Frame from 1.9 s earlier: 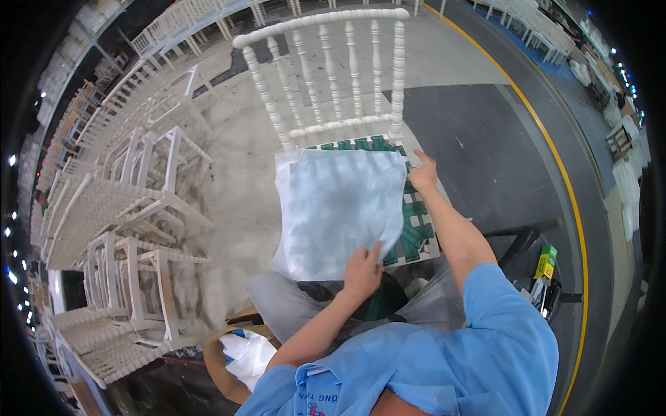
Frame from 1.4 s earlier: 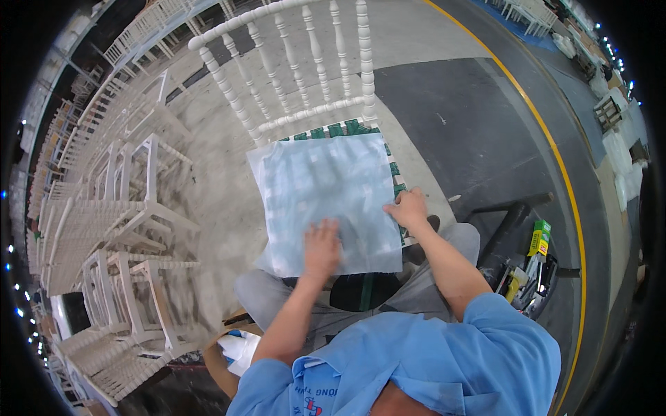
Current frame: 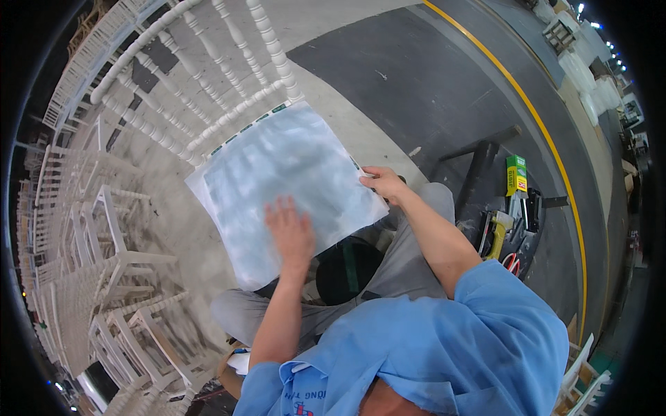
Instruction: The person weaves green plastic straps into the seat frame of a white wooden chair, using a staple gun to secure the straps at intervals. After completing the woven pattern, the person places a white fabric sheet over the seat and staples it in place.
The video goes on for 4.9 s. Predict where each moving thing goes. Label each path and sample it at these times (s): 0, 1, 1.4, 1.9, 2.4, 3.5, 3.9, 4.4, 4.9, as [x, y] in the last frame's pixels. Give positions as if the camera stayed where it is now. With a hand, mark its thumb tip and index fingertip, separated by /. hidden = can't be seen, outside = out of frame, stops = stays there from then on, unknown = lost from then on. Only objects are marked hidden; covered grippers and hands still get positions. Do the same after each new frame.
white fabric sheet: [285, 190] [287, 192] [281, 186] [279, 188] [278, 184] [276, 180] stops
yellow pneumatic staple gun: [494, 237] [504, 236] [509, 219] [374, 175] [353, 165] [278, 102] [256, 81] [254, 74] [253, 68]
left hand: [308, 213]/[291, 195] [369, 186]/[355, 163] [367, 192]/[356, 168] [370, 196]/[357, 170] [366, 189]/[355, 167] [335, 159]/[331, 140] [316, 134]/[312, 117] [315, 133]/[311, 115] [305, 125]/[301, 109]
right hand: [360, 179]/[360, 170] [497, 239]/[504, 238] [495, 227]/[501, 211] [409, 203]/[382, 184] [406, 199]/[380, 179] [361, 144]/[336, 132] [350, 124]/[324, 111] [347, 118]/[323, 107] [332, 109]/[311, 98]

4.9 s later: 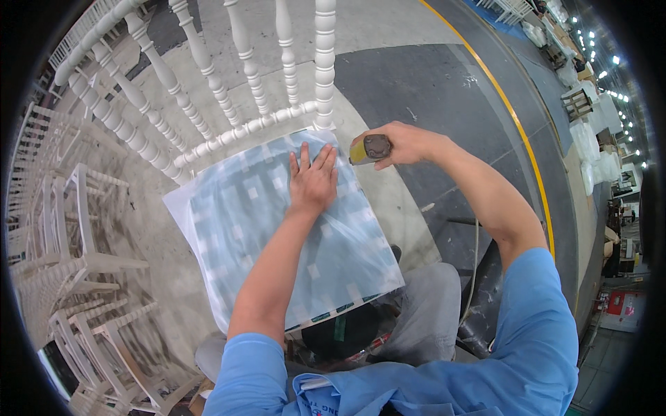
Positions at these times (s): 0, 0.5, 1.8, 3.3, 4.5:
white fabric sheet: [285, 227] [289, 229] [292, 259] stops
yellow pneumatic staple gun: [371, 149] [370, 143] [468, 264] [430, 352] [471, 306]
left hand: [334, 170]/[333, 148] [333, 166]/[330, 144] [259, 291]/[258, 281] [434, 360]/[432, 323] [448, 370]/[441, 338]
right hand: [380, 169]/[356, 145] [370, 164]/[361, 146] [474, 259]/[454, 245] [503, 319]/[507, 310] [490, 269]/[466, 281]

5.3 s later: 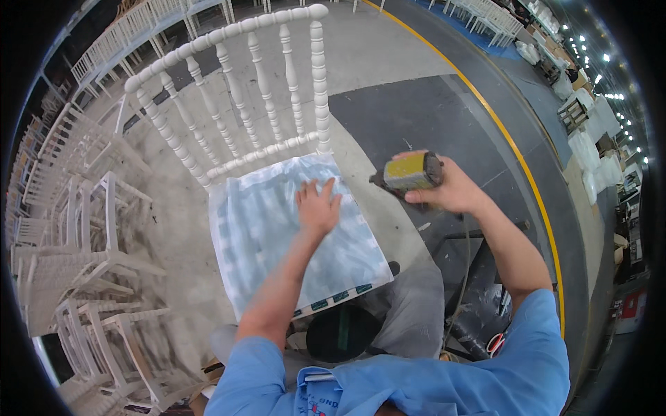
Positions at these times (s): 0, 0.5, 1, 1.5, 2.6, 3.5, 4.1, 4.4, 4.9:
white fabric sheet: [295, 233] [295, 232] [295, 231] [292, 234] [310, 216] [300, 216] stops
yellow pneumatic staple gun: [411, 175] [341, 139] [332, 142] [382, 208] [459, 309] [414, 240] [384, 261] [369, 272] [329, 297]
left hand: [341, 197]/[335, 179] [330, 171]/[329, 159] [328, 170]/[328, 157] [225, 264]/[210, 267] [251, 266]/[252, 260] [276, 299]/[275, 300] [277, 298]/[276, 299] stops
right hand: [405, 197]/[398, 162] [352, 162]/[342, 144] [344, 162]/[335, 144] [383, 200]/[382, 189] [443, 274]/[440, 259] [399, 226]/[403, 227] [372, 250]/[378, 248] [359, 259]/[366, 255] [326, 281]/[334, 276]

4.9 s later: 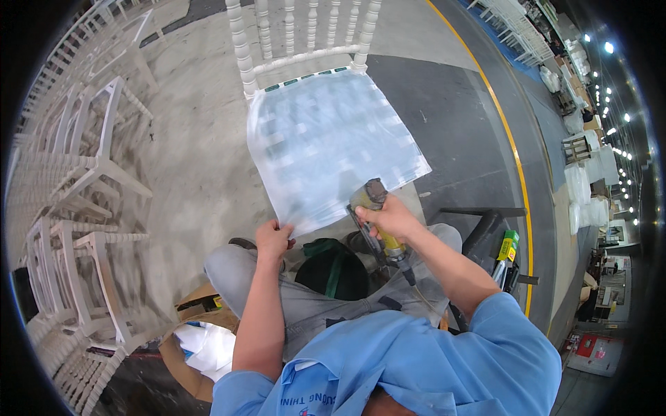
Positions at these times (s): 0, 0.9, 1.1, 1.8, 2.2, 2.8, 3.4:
white fabric sheet: [333, 146] [329, 145] [340, 147] [327, 143] [322, 147] [330, 148] [320, 152]
white spindle-back chair with green woven seat: [314, 94] [314, 94] [314, 94] [314, 94] [306, 88] [267, 123] [251, 130]
yellow pneumatic staple gun: [377, 215] [343, 235] [374, 231] [483, 281] [496, 276] stops
left hand: [291, 224]/[290, 226] [292, 226]/[289, 229] [291, 225]/[289, 230] [254, 176]/[243, 175] [263, 143]/[273, 153] [292, 197]/[306, 193] [255, 193]/[260, 210]
right hand: [357, 210]/[362, 208] [327, 228]/[334, 219] [355, 223]/[359, 217] [487, 268]/[477, 275] [457, 230]/[453, 225] [390, 159]/[384, 162] [377, 209]/[380, 211]

